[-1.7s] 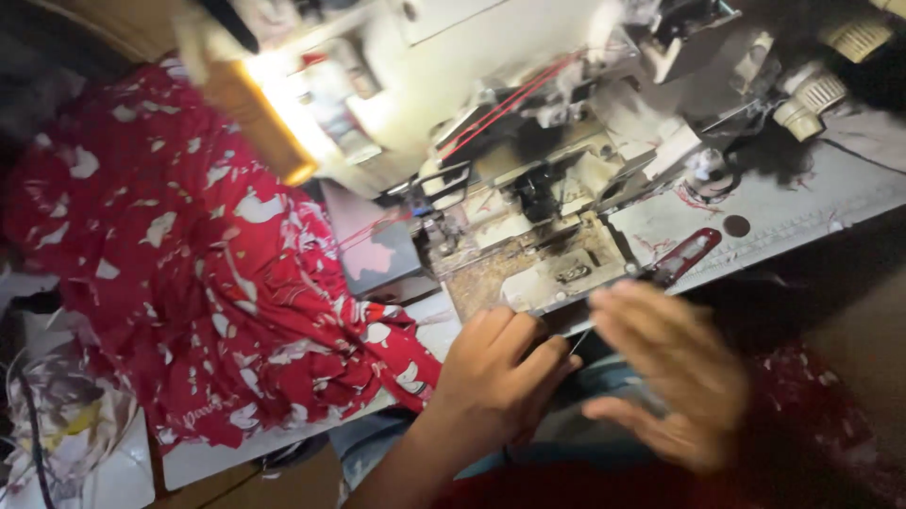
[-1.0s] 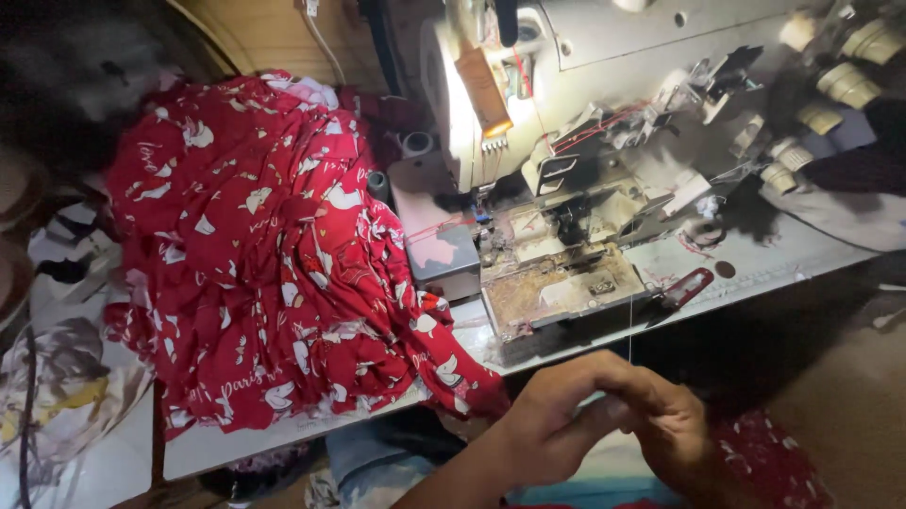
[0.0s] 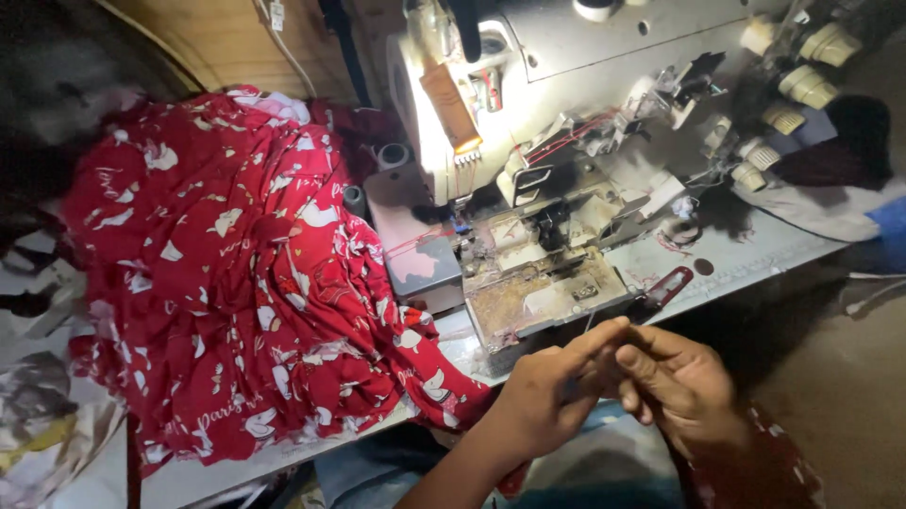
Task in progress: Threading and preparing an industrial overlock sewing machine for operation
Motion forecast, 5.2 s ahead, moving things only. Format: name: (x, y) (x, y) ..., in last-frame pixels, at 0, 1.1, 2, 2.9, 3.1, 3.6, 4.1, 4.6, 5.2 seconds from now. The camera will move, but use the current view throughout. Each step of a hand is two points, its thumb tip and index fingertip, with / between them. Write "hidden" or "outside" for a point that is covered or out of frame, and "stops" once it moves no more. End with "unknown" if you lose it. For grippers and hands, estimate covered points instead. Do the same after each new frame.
left hand: (590, 388)/(616, 324) (481, 242)/(456, 266) (475, 238)/(446, 261) (461, 228)/(433, 256) stops
right hand: (627, 355)/(616, 332) (560, 269)/(569, 250) (574, 268)/(571, 245) (605, 238)/(606, 240) (615, 250)/(608, 257) (614, 254)/(609, 257) (613, 259)/(623, 272) (631, 255)/(637, 275) (611, 222)/(617, 237)

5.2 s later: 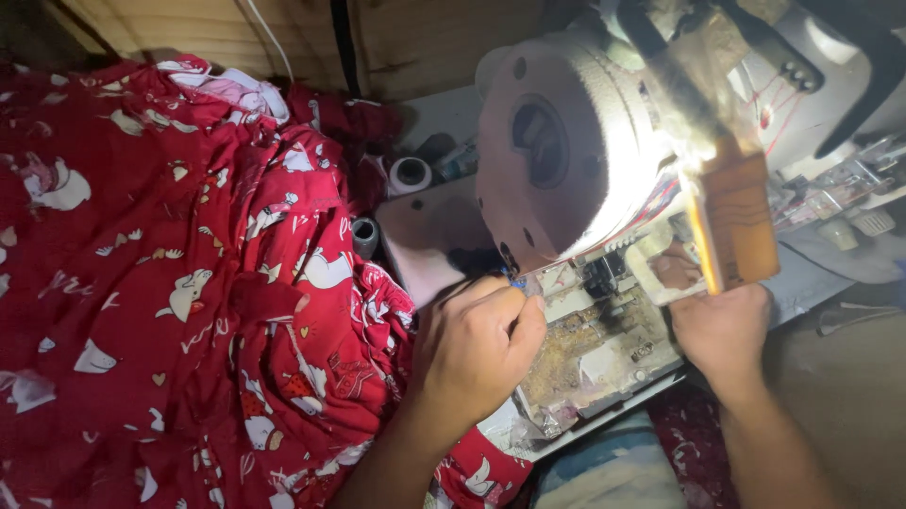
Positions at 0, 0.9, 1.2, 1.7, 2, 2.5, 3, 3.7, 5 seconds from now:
right hand: (671, 266)/(677, 282) (671, 276)/(664, 265) (685, 298)/(664, 270) (684, 289)/(673, 272) (682, 285)/(671, 266) (650, 294)/(664, 297) (645, 285)/(663, 295) (642, 268)/(673, 291) (653, 275)/(657, 284)

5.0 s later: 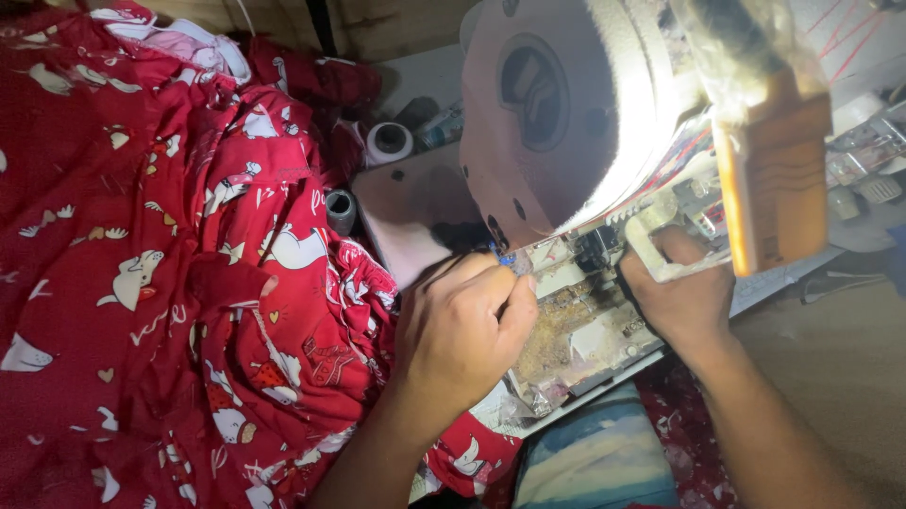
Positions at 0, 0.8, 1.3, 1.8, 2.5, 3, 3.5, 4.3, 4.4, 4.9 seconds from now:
thin white sewing thread: hidden hidden hidden hidden (629, 307) (688, 315) (701, 283) (665, 286) (659, 275) (632, 228)
left hand: (523, 281)/(490, 316) (522, 283)/(489, 317) (523, 284)/(489, 318) (524, 283)/(494, 315) (635, 356)/(631, 327) (718, 370)/(703, 361) (664, 330)/(652, 328) (489, 378)/(484, 379) (513, 366)/(505, 371) (518, 367)/(510, 370)
right hand: (644, 248)/(648, 258) (668, 240)/(662, 231) (627, 232)/(636, 278) (588, 292)/(607, 310) (657, 332)/(649, 331) (679, 358)/(668, 343) (693, 275)/(681, 267) (656, 383)/(628, 378) (708, 308)/(678, 302) (642, 226)/(631, 225)

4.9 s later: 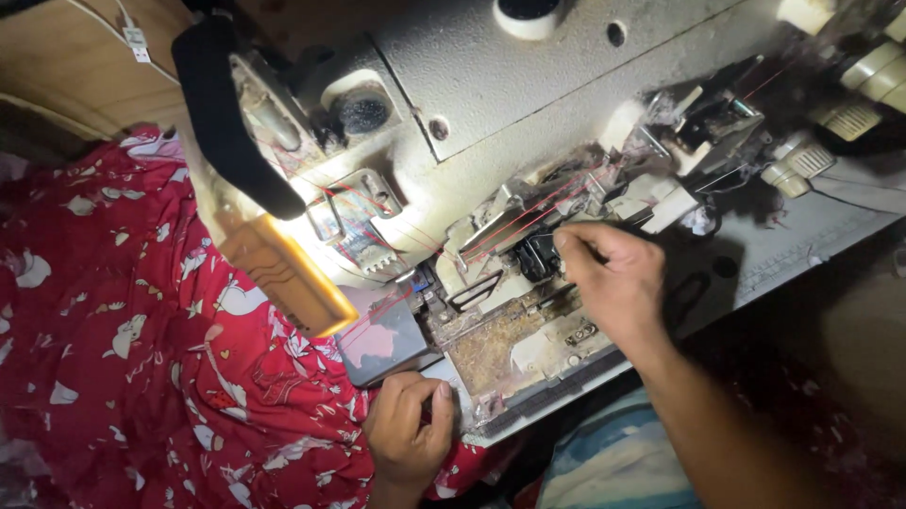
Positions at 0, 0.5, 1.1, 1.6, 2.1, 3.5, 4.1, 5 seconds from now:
left hand: (441, 384)/(437, 387) (441, 382)/(437, 384) (440, 380)/(437, 381) (441, 380)/(438, 380) (441, 381)/(437, 382) (452, 392)/(447, 390) (526, 269)/(517, 252) (533, 275)/(528, 287)
right hand: (562, 236)/(556, 235) (569, 235)/(565, 243) (567, 235)/(576, 263) (567, 231)/(587, 271) (561, 231)/(571, 259) (549, 230)/(552, 230) (542, 230)/(551, 235) (565, 228)/(560, 224)

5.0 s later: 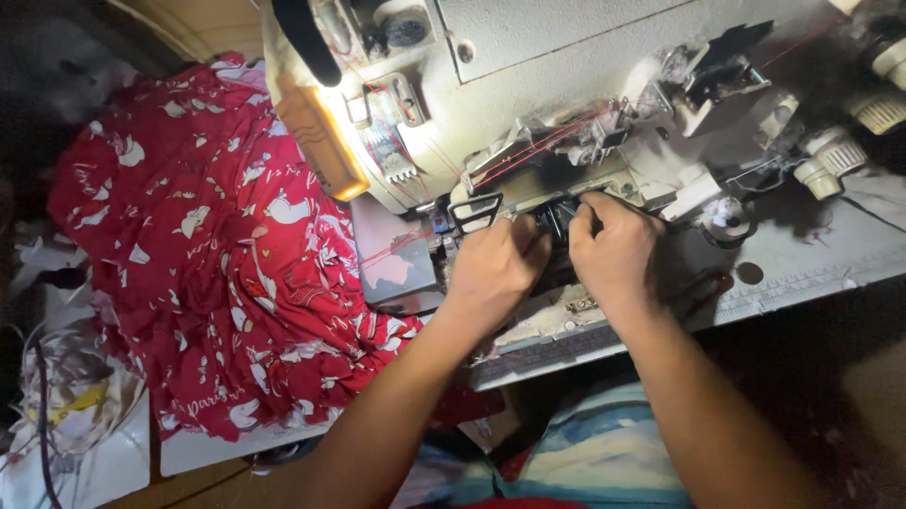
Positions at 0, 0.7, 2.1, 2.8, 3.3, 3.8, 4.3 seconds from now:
thin white sewing thread: (561, 219) (414, 302) (516, 323) (483, 281) (486, 295) (494, 292) (488, 285)
left hand: (541, 238)/(535, 249) (358, 346)/(362, 344) (514, 351)/(513, 345) (396, 330)/(393, 325) (391, 332)/(390, 327) (391, 331)/(390, 327) (402, 334)/(400, 325)
right hand: (586, 206)/(582, 202) (608, 195)/(593, 183) (547, 367)/(537, 319) (578, 222)/(580, 221) (586, 200)/(601, 220) (592, 197)/(609, 218) (572, 203)/(584, 213)

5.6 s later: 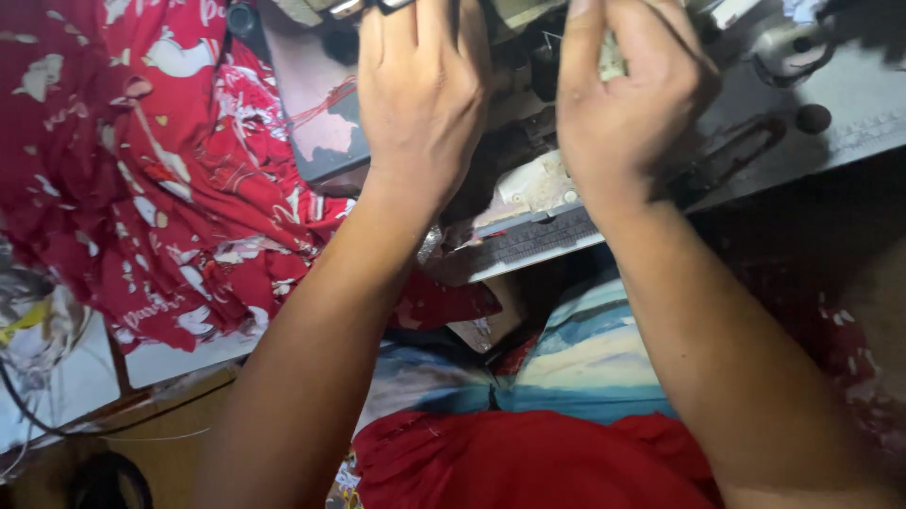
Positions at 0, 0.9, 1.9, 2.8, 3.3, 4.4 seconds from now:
left hand: (458, 15)/(460, 29) (488, 56)/(465, 76) (266, 292)/(276, 332) (345, 186)/(347, 189) (331, 148)/(339, 154) (254, 136)/(264, 145)
right hand: outside/(586, 25) outside (699, 6)/outside (691, 88)/(688, 72) (578, 140)/(559, 88) (471, 52)/(486, 58)

